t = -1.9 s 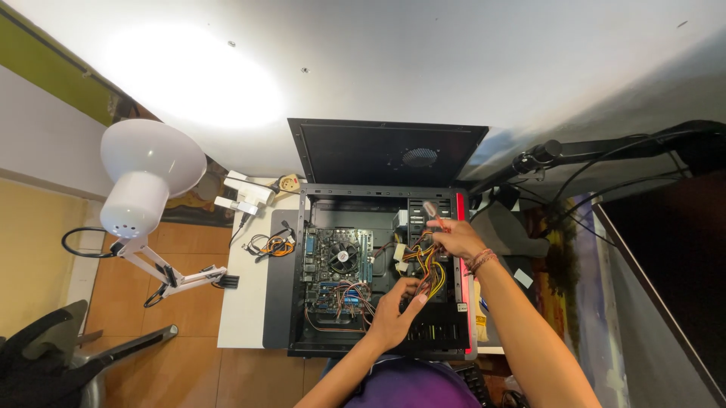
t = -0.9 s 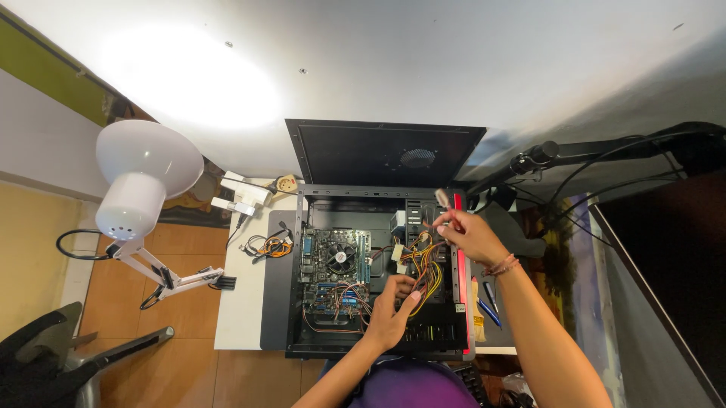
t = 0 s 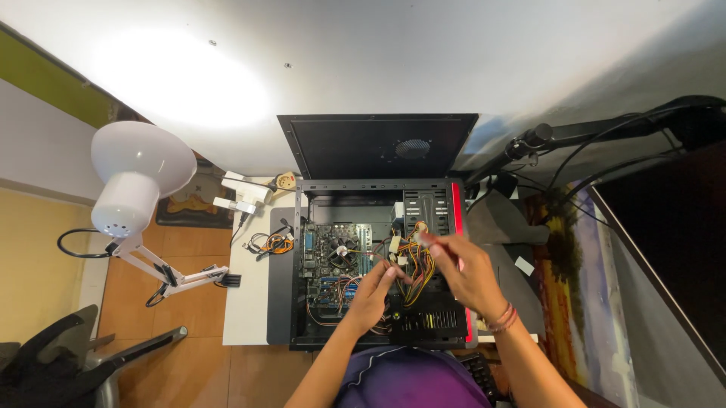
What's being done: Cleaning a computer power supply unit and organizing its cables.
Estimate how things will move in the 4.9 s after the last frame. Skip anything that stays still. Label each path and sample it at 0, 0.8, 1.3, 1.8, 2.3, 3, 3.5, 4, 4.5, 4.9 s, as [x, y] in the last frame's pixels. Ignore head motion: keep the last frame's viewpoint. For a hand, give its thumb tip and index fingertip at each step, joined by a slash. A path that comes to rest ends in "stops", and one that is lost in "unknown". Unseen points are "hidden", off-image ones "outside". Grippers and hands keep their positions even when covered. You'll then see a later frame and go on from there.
red toothbrush: [444, 252] [433, 306] [432, 312] [433, 307] [432, 304] [439, 297] [440, 298] [440, 306] stops
left hand: [392, 271]/[403, 275] [392, 289]/[387, 285] [390, 290]/[383, 284] [382, 292]/[377, 288] [385, 291]/[379, 287] [388, 289]/[382, 286] [387, 286]/[381, 284] stops
right hand: [435, 246]/[429, 241] [405, 318]/[420, 313] [406, 321]/[420, 319] [407, 316]/[420, 313] [408, 312]/[422, 308] [410, 304]/[431, 305] [412, 298]/[435, 302] [410, 300]/[430, 301] [410, 298]/[431, 300] [413, 304]/[429, 299]

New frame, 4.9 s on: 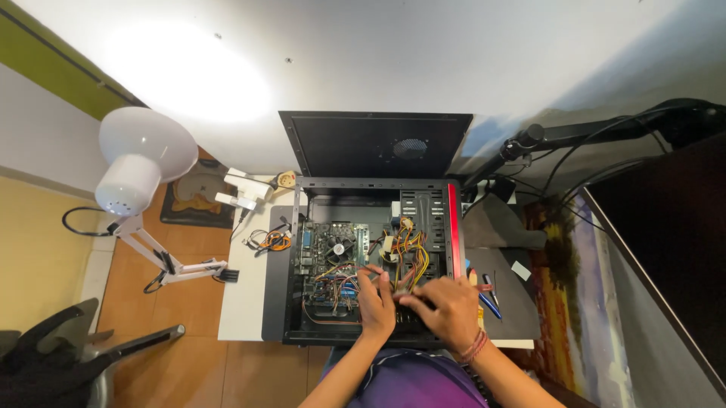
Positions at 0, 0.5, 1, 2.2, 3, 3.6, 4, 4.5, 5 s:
red toothbrush: [431, 292] [431, 298] [434, 288] [445, 269] [436, 267] [459, 257] [435, 286] [434, 284] [437, 279]
left hand: [384, 273]/[378, 272] [384, 275]/[379, 273] [385, 274]/[381, 270] [389, 270]/[384, 266] [391, 271]/[386, 267] [391, 269]/[387, 266] [402, 273]/[404, 264] stops
right hand: [407, 292]/[423, 288] [405, 297]/[422, 292] [404, 291]/[425, 289] [409, 276]/[435, 277] [410, 277]/[434, 272] [443, 263]/[453, 259] [421, 302]/[427, 294] [421, 294]/[428, 287] [423, 288]/[432, 283]

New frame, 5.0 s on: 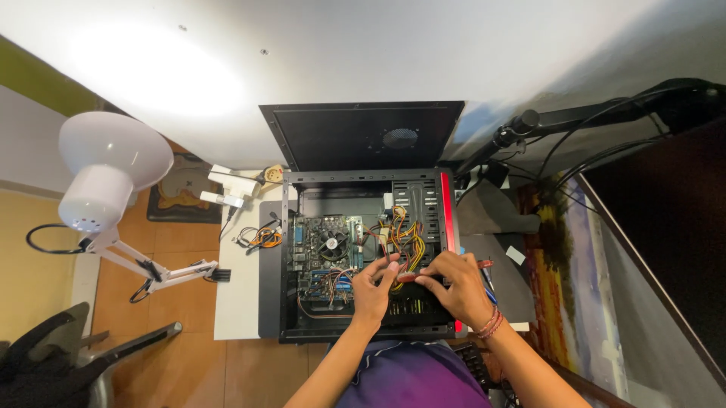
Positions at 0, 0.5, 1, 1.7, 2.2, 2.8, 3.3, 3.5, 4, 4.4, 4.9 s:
red toothbrush: [431, 273] [433, 275] [432, 274] [436, 267] [430, 273] [428, 278] [428, 279] [434, 269] [453, 280] [425, 303] [422, 307]
left hand: [395, 265]/[398, 257] [397, 265]/[400, 256] [397, 265]/[400, 256] [394, 264]/[397, 256] [390, 263]/[396, 256] [385, 262]/[390, 257] [388, 264]/[393, 257] [389, 264]/[394, 262] [391, 266]/[391, 259] [409, 268]/[408, 261] [410, 270]/[417, 273]
right hand: [418, 283]/[426, 277] [419, 281]/[428, 276] [421, 278]/[430, 273] [425, 264]/[433, 264] [417, 271]/[427, 270] [414, 283]/[422, 276] [413, 281]/[422, 278] [416, 279]/[426, 277] [455, 291]/[453, 274] [427, 313]/[426, 306] [418, 314]/[423, 312]

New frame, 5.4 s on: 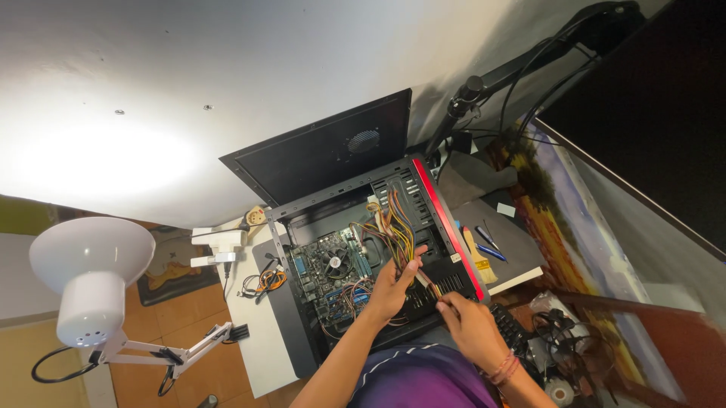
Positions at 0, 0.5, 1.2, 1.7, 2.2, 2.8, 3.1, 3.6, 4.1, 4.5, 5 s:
red toothbrush: [439, 296] [428, 298] [428, 296] [424, 298] [426, 296] [425, 298] [445, 279] [443, 270] [435, 250] [448, 247] [444, 248]
bundle of multicolored power cables: [399, 235] [392, 238] [392, 236] [390, 235] [390, 236] [392, 235] [395, 241] [397, 246] [406, 250] [410, 258] [413, 261]
left hand: [416, 263]/[424, 257] [409, 264]/[415, 254] [407, 263]/[415, 257] [406, 262]/[415, 251] [407, 261]/[416, 255] [407, 260]/[416, 251] [393, 253]/[417, 255] [388, 251]/[394, 256] [401, 265]/[396, 258] [392, 274]/[387, 267] [405, 277]/[394, 265]
right hand: [442, 305]/[441, 304] [428, 305]/[429, 309] [428, 301]/[429, 304] [427, 301]/[428, 303] [426, 301]/[426, 301] [429, 303]/[429, 300] [440, 287]/[445, 280] [431, 291]/[438, 270] [428, 260]/[435, 256] [455, 250]/[442, 244] [445, 261]/[443, 250]

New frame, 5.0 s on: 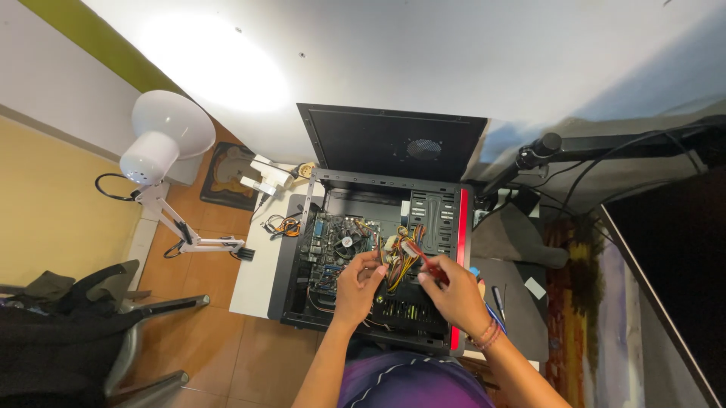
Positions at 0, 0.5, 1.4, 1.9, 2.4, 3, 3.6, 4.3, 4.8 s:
red toothbrush: [430, 265] [426, 256] [419, 264] [406, 268] [407, 271] [404, 274] [403, 278] [412, 273] [421, 263]
bundle of multicolored power cables: [398, 261] [397, 259] [392, 255] [393, 254] [393, 247] [393, 245] [393, 247] [397, 244] [400, 242]
left hand: [383, 268]/[381, 254] [395, 291]/[378, 252] [382, 276]/[377, 253] [373, 262]/[374, 257] [377, 256]/[373, 252] [379, 253]/[377, 248] [384, 253]/[381, 249] [388, 251]/[386, 247] [389, 250]/[387, 246]
right hand: [423, 275]/[428, 267] [407, 274]/[414, 269] [410, 269]/[412, 273] [405, 269]/[410, 263] [397, 277]/[399, 272] [395, 281]/[404, 281] [398, 277]/[407, 278] [408, 275]/[416, 274] [416, 270]/[423, 267]

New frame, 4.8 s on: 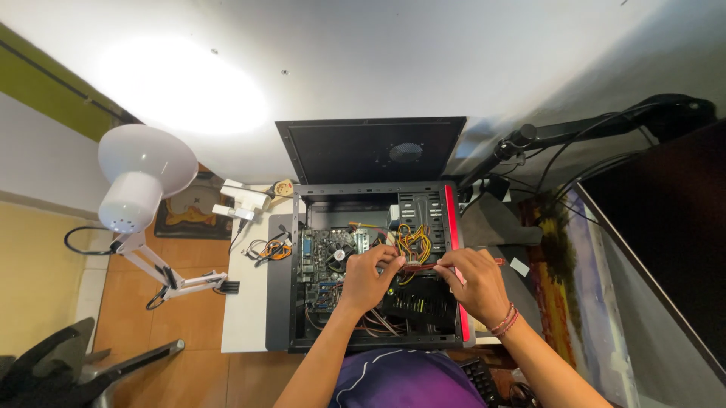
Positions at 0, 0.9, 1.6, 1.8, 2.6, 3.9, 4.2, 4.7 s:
red toothbrush: [438, 265] [439, 267] [445, 268] [454, 264] [439, 259] [435, 260] [438, 257] [442, 245]
bundle of multicolored power cables: [412, 248] [415, 249] [420, 245] stops
left hand: [403, 259]/[398, 255] [411, 259]/[405, 250] [413, 254]/[408, 247] [413, 254]/[408, 247] [419, 243]/[415, 233] [421, 239]/[416, 231] [421, 240]/[417, 228] [422, 234]/[425, 208]
right hand: [435, 273]/[441, 269] [433, 277]/[440, 272] [441, 274]/[446, 269] [450, 269]/[454, 266] [432, 262]/[442, 260] [436, 256]/[446, 257] [436, 260]/[446, 259] [431, 254]/[441, 248]

